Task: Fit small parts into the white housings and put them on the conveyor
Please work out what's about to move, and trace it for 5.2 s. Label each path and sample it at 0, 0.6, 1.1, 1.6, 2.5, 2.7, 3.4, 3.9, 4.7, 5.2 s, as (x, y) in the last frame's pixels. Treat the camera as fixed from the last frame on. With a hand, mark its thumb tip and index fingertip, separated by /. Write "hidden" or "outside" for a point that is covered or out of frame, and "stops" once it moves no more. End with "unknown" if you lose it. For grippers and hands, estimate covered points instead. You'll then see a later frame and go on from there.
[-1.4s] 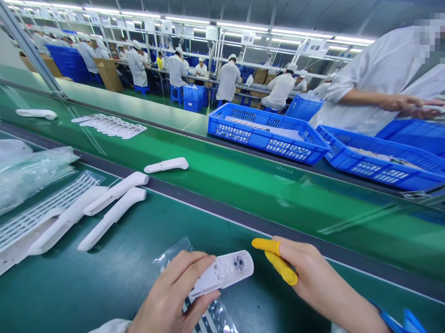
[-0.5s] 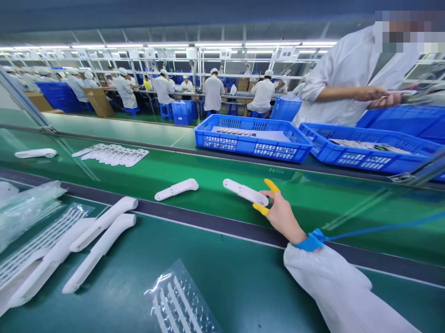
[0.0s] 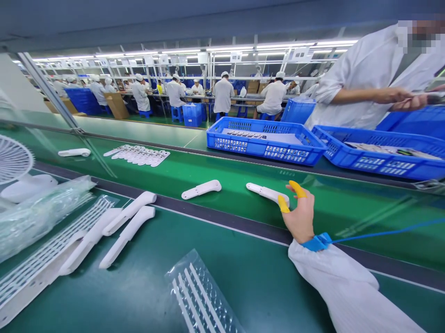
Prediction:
white plastic housing: (268, 193) (380, 225) stops
white plastic housing: (202, 190) (202, 190) (206, 208) (194, 229) (194, 229) (194, 229) (216, 254) (231, 287) stops
clear plastic sheet of small parts with white strips: (202, 298) (204, 307) (202, 306) (197, 310) (208, 311) (197, 318) (204, 315) stops
right hand: (281, 195)/(286, 182) (248, 201)/(244, 184) (223, 212)/(220, 205) (224, 280)/(220, 288) (233, 291)/(230, 303) (240, 276)/(230, 285) (256, 255)/(255, 269) (279, 295)/(273, 310) (300, 290)/(293, 308) (272, 326)/(254, 261)

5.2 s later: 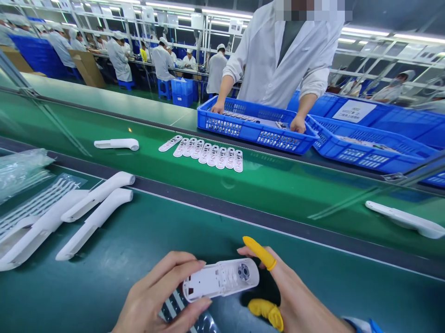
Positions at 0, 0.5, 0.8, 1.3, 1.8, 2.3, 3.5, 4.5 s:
white plastic housing: (221, 278) (222, 281) (238, 201) (423, 232) stops
white plastic housing: (117, 144) (117, 144) (117, 144) (117, 144) (117, 144) (117, 144) (117, 144) (217, 172)
clear plastic sheet of small parts with white strips: (186, 311) (186, 311) (178, 306) (184, 307) (184, 296) (191, 295) (194, 304) (180, 286)
left hand: (205, 293)/(207, 266) (201, 291)/(206, 260) (163, 265)/(162, 256) (169, 266)/(171, 272) (171, 246)/(165, 236) (180, 248)/(175, 244) (187, 281)/(184, 268) (203, 178)/(201, 175)
right hand: (255, 309)/(242, 248) (254, 287)/(242, 258) (257, 215)/(255, 202) (247, 209)/(247, 187) (204, 260)/(203, 276) (204, 252)/(213, 254) (210, 269)/(209, 278) (224, 238)/(224, 241)

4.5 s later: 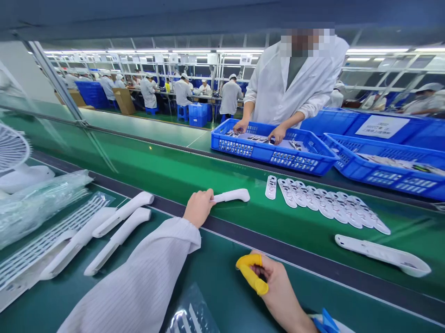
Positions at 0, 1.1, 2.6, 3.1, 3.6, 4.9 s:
white plastic housing: (229, 196) (230, 307) (237, 299) (232, 290) (259, 210) (391, 265)
clear plastic sheet of small parts with white strips: (191, 314) (191, 314) (191, 314) (191, 314) outside (201, 316)
left hand: (216, 200)/(213, 197) (208, 314)/(217, 291) (207, 309)/(212, 287) (201, 296)/(203, 265) (188, 298)/(190, 303) (207, 285)/(206, 282)
right hand: (237, 269)/(237, 272) (279, 305)/(275, 322) (289, 282)/(286, 303) (261, 295)/(246, 257) (272, 217)/(272, 207) (217, 275)/(221, 275)

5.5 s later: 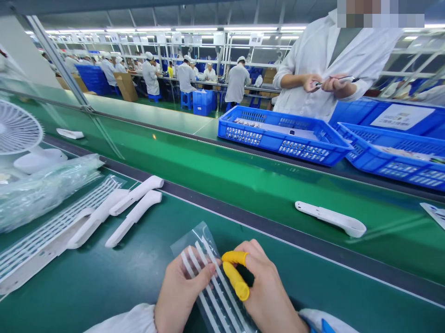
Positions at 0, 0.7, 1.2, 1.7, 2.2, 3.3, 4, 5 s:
white plastic housing: (133, 216) (133, 216) (151, 221) (214, 246) (218, 247) (235, 288) (235, 286) (235, 280)
clear plastic sheet of small parts with white strips: (216, 282) (205, 297) stops
left hand: (220, 260)/(214, 264) (152, 259)/(140, 232) (146, 233)/(142, 234) (209, 261)/(214, 248) (210, 261)/(208, 254) (218, 299)/(222, 272) (221, 295)/(224, 272) (221, 294)/(222, 272)
right hand: (231, 262)/(223, 270) (236, 254)/(241, 262) (234, 255)/(240, 259) (261, 242)/(259, 243) (266, 247)/(267, 252) (287, 305)/(275, 316) (290, 306)/(280, 313) (325, 293)/(310, 309)

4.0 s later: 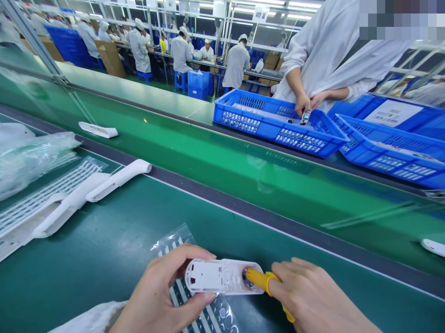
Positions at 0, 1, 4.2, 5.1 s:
white plastic housing: (224, 277) (225, 269) (400, 219) (400, 219)
clear plastic sheet of small parts with white strips: (193, 294) (193, 294) (193, 294) (191, 269)
left hand: (209, 286)/(214, 262) (209, 284)/(212, 263) (104, 262)/(120, 243) (178, 242)/(171, 233)
right hand: (277, 291)/(268, 299) (314, 282)/(299, 297) (265, 212)/(262, 206) (238, 233)/(232, 220)

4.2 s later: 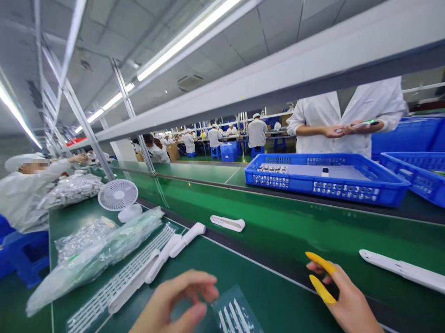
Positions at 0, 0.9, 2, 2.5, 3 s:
white plastic housing: (227, 223) (227, 223) (266, 235) (231, 267) (234, 265)
clear plastic sheet of small parts with white strips: (235, 314) outside hidden hidden (254, 310)
left hand: (202, 287)/(206, 279) (237, 300)/(230, 290) unknown
right hand: (316, 277)/(310, 270) (292, 299)/(282, 284) (286, 240)/(280, 241) (246, 258)/(243, 263) (289, 288)/(274, 309)

